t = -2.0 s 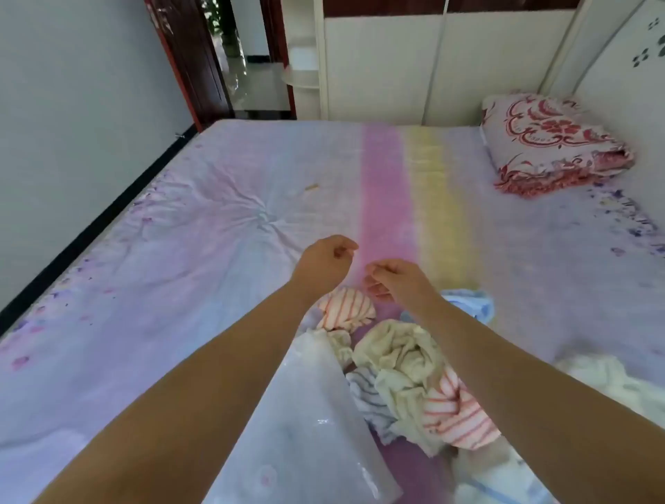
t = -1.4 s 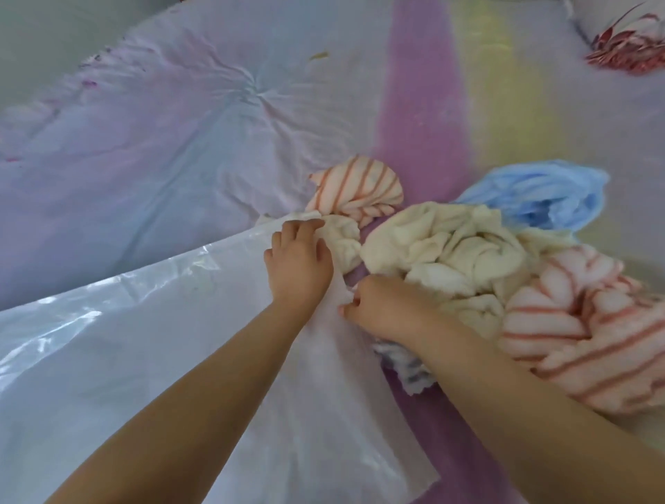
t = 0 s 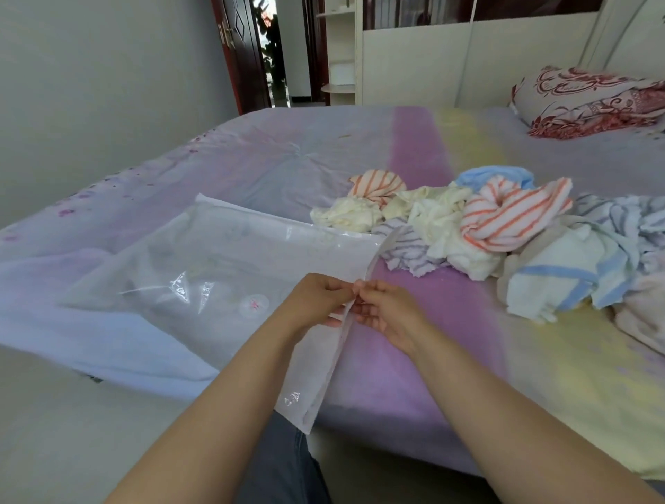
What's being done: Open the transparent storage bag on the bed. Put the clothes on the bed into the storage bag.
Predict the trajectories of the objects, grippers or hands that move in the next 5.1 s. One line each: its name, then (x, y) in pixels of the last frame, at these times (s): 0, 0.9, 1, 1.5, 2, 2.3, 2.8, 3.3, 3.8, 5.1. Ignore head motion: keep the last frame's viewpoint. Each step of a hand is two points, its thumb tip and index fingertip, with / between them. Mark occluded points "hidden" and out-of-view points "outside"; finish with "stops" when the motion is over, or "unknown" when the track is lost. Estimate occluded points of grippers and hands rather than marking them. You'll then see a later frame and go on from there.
transparent storage bag: (239, 286) (322, 253) (323, 248) (306, 258) (287, 240) (280, 237) (279, 238) (260, 246) (274, 261) (321, 249)
orange-striped white towel: (511, 213) (511, 213) (511, 213) (511, 213) (511, 213) (511, 213) (503, 205) (388, 268) (370, 331) (299, 269)
left hand: (361, 284)/(364, 293) (269, 210)/(274, 200) (250, 190)/(260, 178) (349, 224)/(348, 228) (301, 192)/(304, 183) (315, 205)/(326, 198) (339, 218)/(345, 206) (334, 216)/(346, 209) (344, 256)/(349, 229) (370, 228)/(372, 212)
right hand: (353, 284)/(351, 290) (415, 315)/(414, 321) (422, 314)/(425, 311) (393, 279)/(389, 281) (356, 274)/(366, 256) (373, 249)/(374, 245) (502, 204)/(507, 213) (413, 250)/(408, 239) (367, 335)/(380, 284) (522, 289)/(558, 243)

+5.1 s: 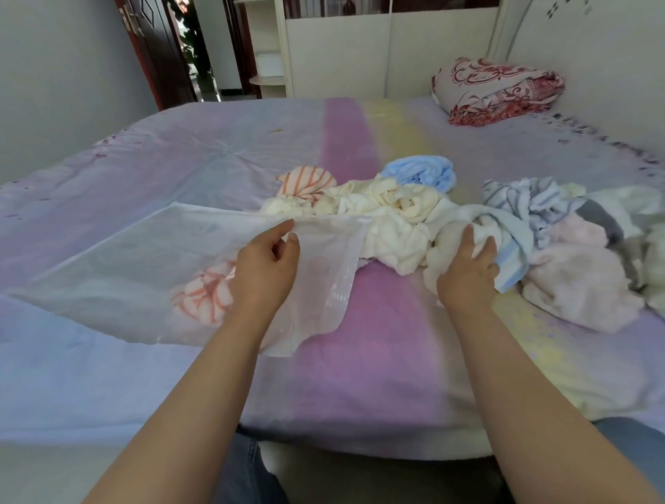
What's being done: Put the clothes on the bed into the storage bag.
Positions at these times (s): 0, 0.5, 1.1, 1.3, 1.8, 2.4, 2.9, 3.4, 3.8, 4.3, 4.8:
transparent storage bag: (203, 275) (206, 273) (186, 278) (189, 276) (179, 280) (180, 275) (187, 259) (202, 262) (208, 262) (204, 263) (203, 270)
white towel with blue border: (483, 244) (393, 290) (331, 304) (343, 301) (340, 331) (260, 308) (168, 240) (176, 238) stops
small cream cloth: (396, 239) (396, 239) (396, 239) (396, 239) (396, 239) (396, 239) (396, 239) (378, 224) (371, 253) (253, 316) (170, 279)
left hand: (288, 233)/(291, 215) (273, 235)/(279, 217) (257, 242)/(263, 229) (252, 243)/(260, 229) (239, 248)/(253, 243) (227, 254)/(236, 248) (209, 231)/(219, 224) (235, 237)/(241, 228) (233, 237)/(239, 230) (224, 246)/(231, 239) (218, 255)/(226, 246)
right hand: (445, 275)/(472, 228) (347, 278)/(375, 234) (314, 300)/(327, 262) (270, 292)/(300, 255) (370, 357)/(376, 304) (288, 321)/(289, 269) (228, 277)/(232, 262) (358, 262)/(384, 215) (365, 275)/(372, 256) (250, 334)/(268, 306) (212, 285)/(199, 294)

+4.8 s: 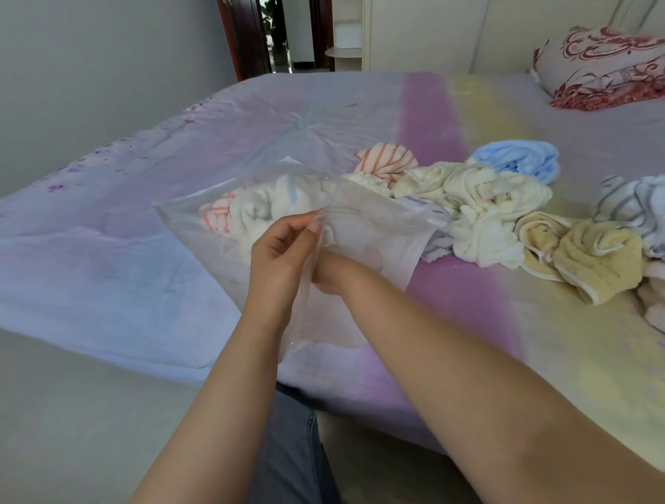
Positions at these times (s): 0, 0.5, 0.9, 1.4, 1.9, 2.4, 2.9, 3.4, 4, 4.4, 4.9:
transparent storage bag: (296, 239) (305, 241) (310, 244) (304, 245) (298, 246) (298, 248) (291, 241) (307, 236) (316, 237) (315, 244) (314, 245)
small cream cloth: (260, 244) (240, 229) stops
small off-white cloth: (485, 237) (488, 235) (482, 234) (393, 287) (358, 320) (309, 292) (310, 231) (269, 224) stops
grey-striped white towel: (431, 229) (431, 229) (431, 229) (431, 229) (431, 229) (431, 229) (431, 229) (449, 229) (448, 271) (441, 344) (426, 393)
left hand: (312, 226)/(320, 218) (328, 220)/(334, 217) (332, 223)/(342, 220) (330, 217)/(336, 216) (335, 238)/(342, 234) (316, 232)/(321, 224) (287, 223)/(295, 214) (305, 206)/(313, 195) (304, 207)/(312, 198) (312, 212)/(319, 203) (315, 220)/(324, 210)
right hand: (294, 255)/(281, 262) (456, 241)/(472, 213) (476, 257)/(484, 248) (381, 308)/(381, 277) (370, 335)/(393, 295) (310, 293)/(306, 291) (300, 263)/(294, 247) (434, 261)/(427, 245) (450, 301)/(451, 283) (385, 389)/(391, 349) (428, 350)/(435, 341)

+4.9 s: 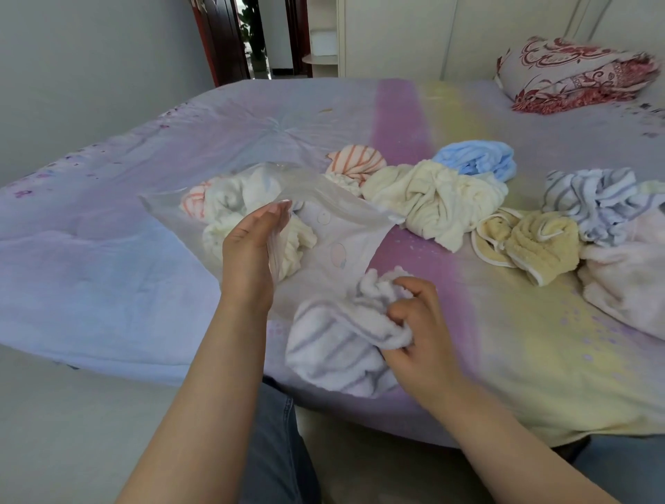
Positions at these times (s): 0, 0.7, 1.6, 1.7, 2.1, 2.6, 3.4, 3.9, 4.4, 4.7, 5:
transparent storage bag: (279, 237) (265, 241) (260, 228) (263, 231) (274, 226) (277, 229) (276, 232) (270, 231) (262, 233) stops
grey-striped white towel: (346, 338) (313, 295) (293, 220) (304, 223) (304, 223) (304, 223) (304, 223) (304, 223) (304, 223) hidden hidden
cream cloth with scalloped edge: (442, 206) (442, 206) (442, 206) (442, 206) (439, 196) (414, 248) (348, 329) (297, 267) (310, 254) (305, 232) (295, 221)
left hand: (278, 213)/(287, 204) (272, 222)/(281, 212) (271, 216)/(280, 205) (281, 216)/(290, 205) (296, 209)/(306, 201) (297, 209)/(305, 201) (301, 214)/(309, 206) (279, 218)/(295, 203) (278, 219)/(292, 200) (279, 225)/(294, 207) (279, 224)/(291, 207)
right hand: (381, 327)/(386, 317) (346, 333)/(355, 292) (284, 251)/(283, 224) (308, 258)/(297, 248) (417, 212)/(452, 176) (411, 278)/(417, 264) (370, 326)/(380, 285) (303, 254)/(316, 219) (318, 292)/(313, 266) (275, 270)/(273, 246) (286, 264)/(273, 241)

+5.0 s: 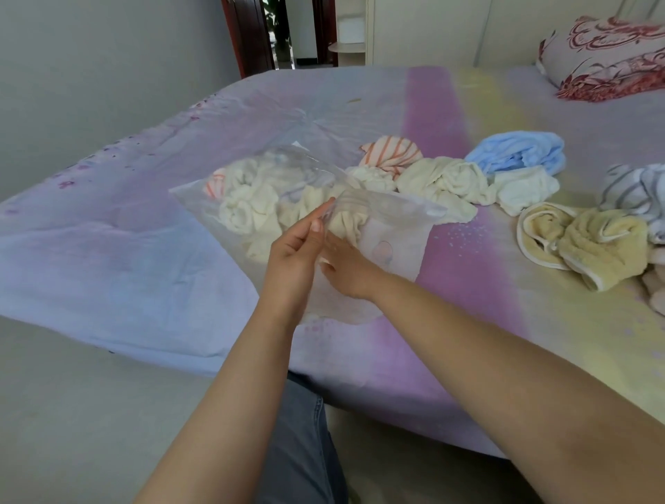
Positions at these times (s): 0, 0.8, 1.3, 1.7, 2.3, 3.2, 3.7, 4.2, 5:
transparent storage bag: (306, 227) (319, 220) (317, 222) (313, 222) (311, 231) (308, 221) (320, 223) (330, 217) (316, 226)
cream cloth with scalloped edge: (332, 216) (309, 189) stops
yellow towel with white trim: (584, 242) (582, 241) (454, 272) (444, 275) (363, 272) (330, 230) (345, 241) stops
large fluffy cream towel: (445, 186) (445, 186) (445, 186) (445, 186) (445, 186) (445, 186) (445, 186) (446, 182) (466, 250)
left hand: (324, 220)/(336, 202) (363, 206)/(371, 188) (359, 204)/(369, 186) (351, 206)/(362, 187) (336, 209)/(349, 190) (321, 208)/(334, 195) (340, 204)/(355, 189) (329, 197)/(348, 182) (339, 207)/(352, 191)
right hand: (321, 260)/(307, 236) (560, 268)/(559, 254) (441, 291)/(447, 262) (463, 289)/(470, 266) (356, 287)/(363, 255) (303, 255)/(301, 255) (468, 241)/(460, 235) (421, 217)/(432, 217) (472, 228)/(476, 210)

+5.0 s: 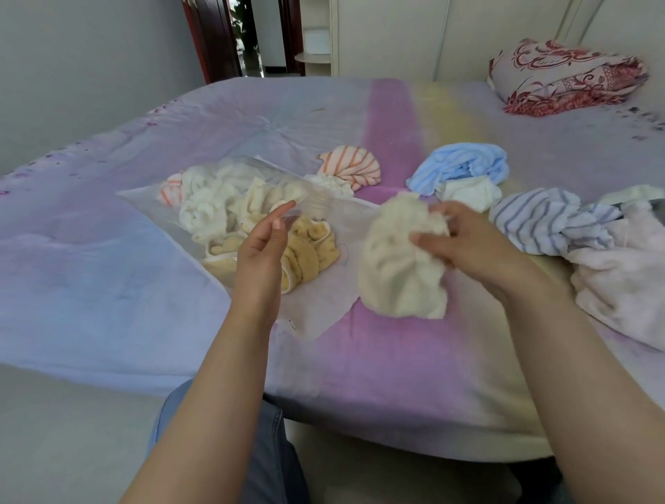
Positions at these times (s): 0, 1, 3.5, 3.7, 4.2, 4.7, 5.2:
transparent storage bag: (260, 237) (254, 234) (251, 214) (252, 222) (258, 222) (264, 216) (263, 218)
large fluffy cream towel: (403, 258) (417, 287) (266, 223) stops
ivory cloth: (329, 186) (329, 186) (329, 186) (329, 186) (329, 186) (326, 186) (379, 170)
left hand: (282, 218)/(296, 201) (272, 211)/(286, 201) (259, 209)/(271, 185) (273, 217)/(281, 192) (289, 219)/(296, 199) (281, 218)/(295, 205) (282, 219)/(300, 207)
right hand: (410, 237)/(414, 219) (436, 297)/(426, 262) (252, 239)/(254, 211) (309, 259)/(293, 251) (373, 170)/(370, 171) (318, 202)/(323, 207) (389, 164)/(392, 165)

